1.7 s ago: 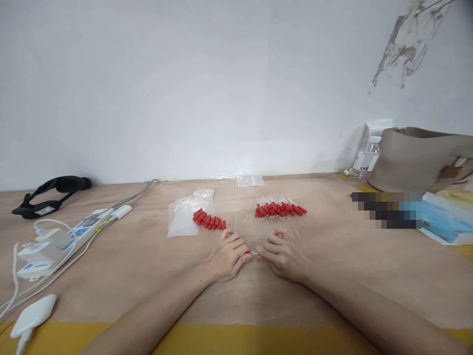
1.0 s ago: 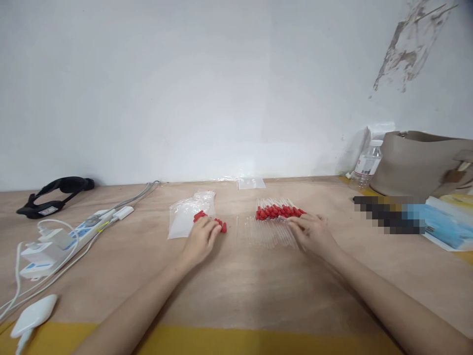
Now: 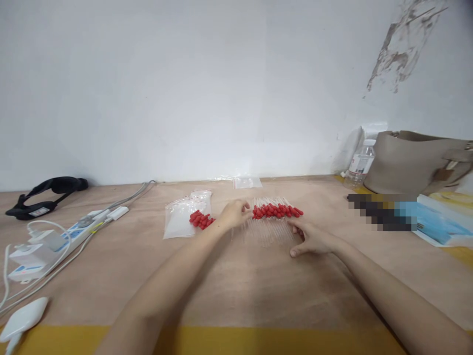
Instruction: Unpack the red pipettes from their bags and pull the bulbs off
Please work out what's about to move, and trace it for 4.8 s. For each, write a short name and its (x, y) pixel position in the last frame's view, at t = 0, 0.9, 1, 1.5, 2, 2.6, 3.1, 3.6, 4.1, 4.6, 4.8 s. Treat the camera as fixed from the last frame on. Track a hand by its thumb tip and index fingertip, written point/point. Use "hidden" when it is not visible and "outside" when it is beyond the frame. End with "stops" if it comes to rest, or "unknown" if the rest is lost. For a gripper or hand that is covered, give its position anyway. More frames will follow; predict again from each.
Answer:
red pipette bulb: (252, 211) (233, 233) (235, 237) (243, 245) (246, 251) (192, 208) (197, 211) hidden hidden hidden hidden
clear glass pipette tube: hidden (250, 226) (252, 232) (256, 246) (254, 252) (293, 220) (290, 226) hidden hidden hidden hidden
left hand: (253, 214)/(249, 210) (229, 236)/(231, 234) (230, 241)/(232, 238) (242, 253)/(246, 241) (247, 255)/(248, 254) (193, 212)/(196, 206) (202, 211)/(200, 207) (237, 212)/(236, 211) (258, 209)/(255, 214) (255, 210)/(254, 211) (256, 206)/(252, 209)
right hand: (291, 252)/(285, 225) (276, 228)/(274, 219) (267, 238)/(264, 226) (255, 247)/(252, 247) (258, 252)/(255, 257) (300, 223)/(296, 219) (290, 223)/(288, 222) (286, 220)/(287, 222) stops

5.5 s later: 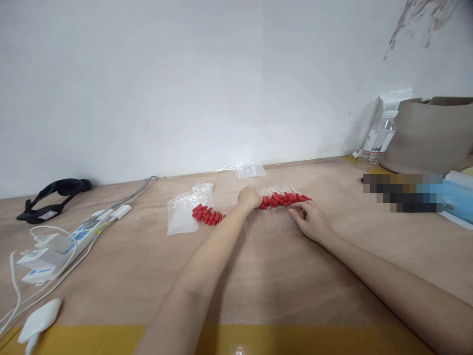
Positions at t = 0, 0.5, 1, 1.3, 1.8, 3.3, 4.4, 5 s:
red pipette bulb: hidden (254, 198) (247, 201) (240, 233) (250, 241) (208, 213) hidden hidden
clear glass pipette tube: hidden (258, 188) (259, 190) (258, 229) (259, 242) (285, 217) hidden hidden
red pipette bulb: hidden hidden hidden (250, 205) (250, 205) (250, 205) (238, 200) (245, 238)
clear glass pipette tube: hidden hidden hidden hidden hidden hidden (247, 190) (257, 238)
left hand: (259, 199)/(254, 193) (256, 199)/(252, 197) (246, 203)/(244, 205) (239, 237)/(236, 237) (253, 245)/(253, 244) (215, 212)/(213, 214) (242, 199)/(240, 200) (251, 242)/(250, 236)
right hand: (292, 210)/(292, 208) (292, 210)/(292, 207) (292, 208)/(292, 202) (267, 234)/(262, 221) (260, 243)/(257, 244) (290, 215)/(285, 214) (290, 209)/(289, 202) (259, 239)/(255, 235)

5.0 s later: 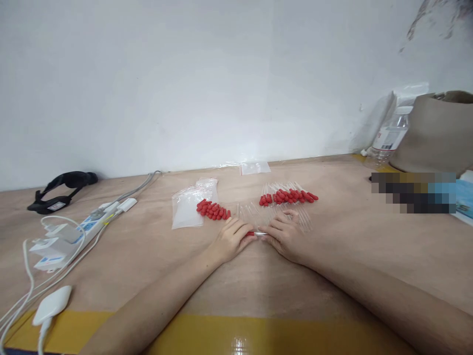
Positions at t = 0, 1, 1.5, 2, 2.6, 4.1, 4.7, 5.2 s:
red pipette bulb: (250, 234) (237, 230) (208, 201) (219, 205) hidden hidden hidden hidden
clear glass pipette tube: (262, 234) (274, 224) (272, 212) (260, 218) hidden hidden hidden hidden
red pipette bulb: hidden hidden hidden hidden hidden (249, 230) (251, 238) (225, 202)
clear glass pipette tube: hidden hidden hidden hidden hidden (262, 232) (262, 240) (276, 209)
left hand: (256, 237)/(254, 232) (241, 232)/(243, 231) (208, 201)/(206, 200) (222, 206)/(222, 205) (235, 206)/(230, 203) (248, 235)/(250, 225) (254, 241)/(253, 239) (223, 207)/(229, 202)
right hand: (263, 235)/(260, 231) (283, 228)/(275, 224) (277, 213)/(271, 210) (260, 224)/(261, 220) (276, 215)/(276, 215) (266, 233)/(262, 232) (268, 240)/(266, 241) (286, 214)/(279, 209)

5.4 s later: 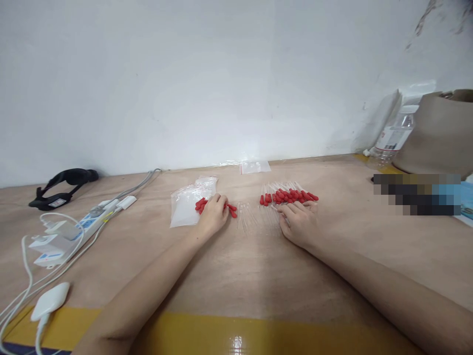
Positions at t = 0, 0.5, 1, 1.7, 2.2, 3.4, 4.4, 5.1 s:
red pipette bulb: (262, 199) (262, 199) (259, 196) (246, 231) (249, 237) (221, 200) hidden hidden
clear glass pipette tube: hidden hidden (261, 186) (260, 232) (258, 237) (277, 215) hidden hidden
red pipette bulb: hidden hidden hidden hidden hidden (266, 200) (259, 200) (248, 232)
clear glass pipette tube: hidden hidden hidden hidden hidden hidden (260, 187) (261, 233)
left hand: (225, 207)/(229, 207) (250, 199)/(249, 200) (258, 192)/(252, 195) (243, 236)/(243, 234) (252, 239)/(252, 236) (222, 201)/(226, 196) (257, 193)/(254, 200) (250, 238)/(250, 228)
right hand: (284, 214)/(279, 213) (273, 220)/(274, 214) (282, 214)/(282, 215) (264, 234)/(259, 229) (262, 238)/(262, 239) (280, 216)/(275, 216) (280, 219)/(279, 216) (266, 234)/(263, 232)

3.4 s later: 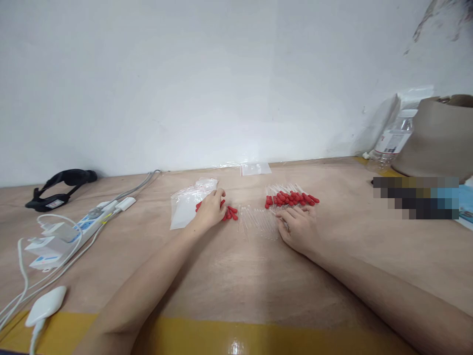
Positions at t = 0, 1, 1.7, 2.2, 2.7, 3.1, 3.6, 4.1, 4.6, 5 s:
red pipette bulb: (268, 202) (260, 203) (250, 234) (251, 241) (223, 207) (221, 205) hidden hidden hidden hidden
clear glass pipette tube: hidden (261, 189) (263, 235) (261, 242) (279, 213) (277, 218) hidden hidden hidden hidden
red pipette bulb: hidden hidden (261, 204) (261, 204) (261, 204) (261, 204) (261, 202) (239, 226) (250, 238) (254, 240)
clear glass pipette tube: hidden hidden hidden hidden hidden hidden (265, 192) (256, 217) (260, 238) (263, 241)
left hand: (223, 203)/(227, 198) (258, 195)/(255, 202) (252, 241)/(251, 230) (253, 242)/(253, 242) (223, 208)/(229, 209) (228, 202)/(226, 204) (264, 205)/(259, 206) (235, 231)/(235, 228) (253, 246)/(256, 235) (255, 242)/(256, 241)
right hand: (281, 218)/(277, 218) (282, 221)/(281, 218) (267, 236)/(264, 235) (265, 243)/(265, 245) (289, 216)/(281, 209) (280, 219)/(277, 217) (277, 222)/(276, 213) (273, 229)/(270, 209) (266, 239)/(262, 238) (269, 241)/(266, 242)

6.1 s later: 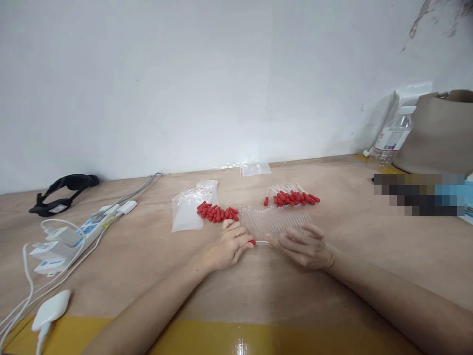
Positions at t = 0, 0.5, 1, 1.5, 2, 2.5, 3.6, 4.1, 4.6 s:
red pipette bulb: (252, 243) (226, 210) (223, 209) hidden hidden hidden hidden hidden hidden
clear glass pipette tube: (265, 243) (272, 218) (280, 218) hidden hidden hidden hidden hidden hidden
red pipette bulb: (265, 201) (265, 201) (265, 201) (265, 201) (260, 192) (246, 230) (250, 239) (208, 193) (212, 204)
clear glass pipette tube: hidden hidden hidden hidden (261, 181) (262, 227) (262, 240) (280, 209) (277, 218)
left hand: (254, 244)/(253, 247) (225, 213)/(230, 212) (229, 208)/(226, 210) (257, 204)/(253, 205) (261, 191)/(256, 199) (242, 236)/(241, 236) (249, 242)/(244, 248) (212, 194)/(212, 189) (216, 198)/(212, 209)
right hand: (282, 243)/(267, 248) (284, 219)/(282, 227) (282, 218)/(282, 215) (283, 214)/(284, 216) (288, 213)/(290, 220) (271, 237)/(266, 224) (281, 239)/(271, 240) (288, 213)/(284, 212) (275, 223)/(278, 222)

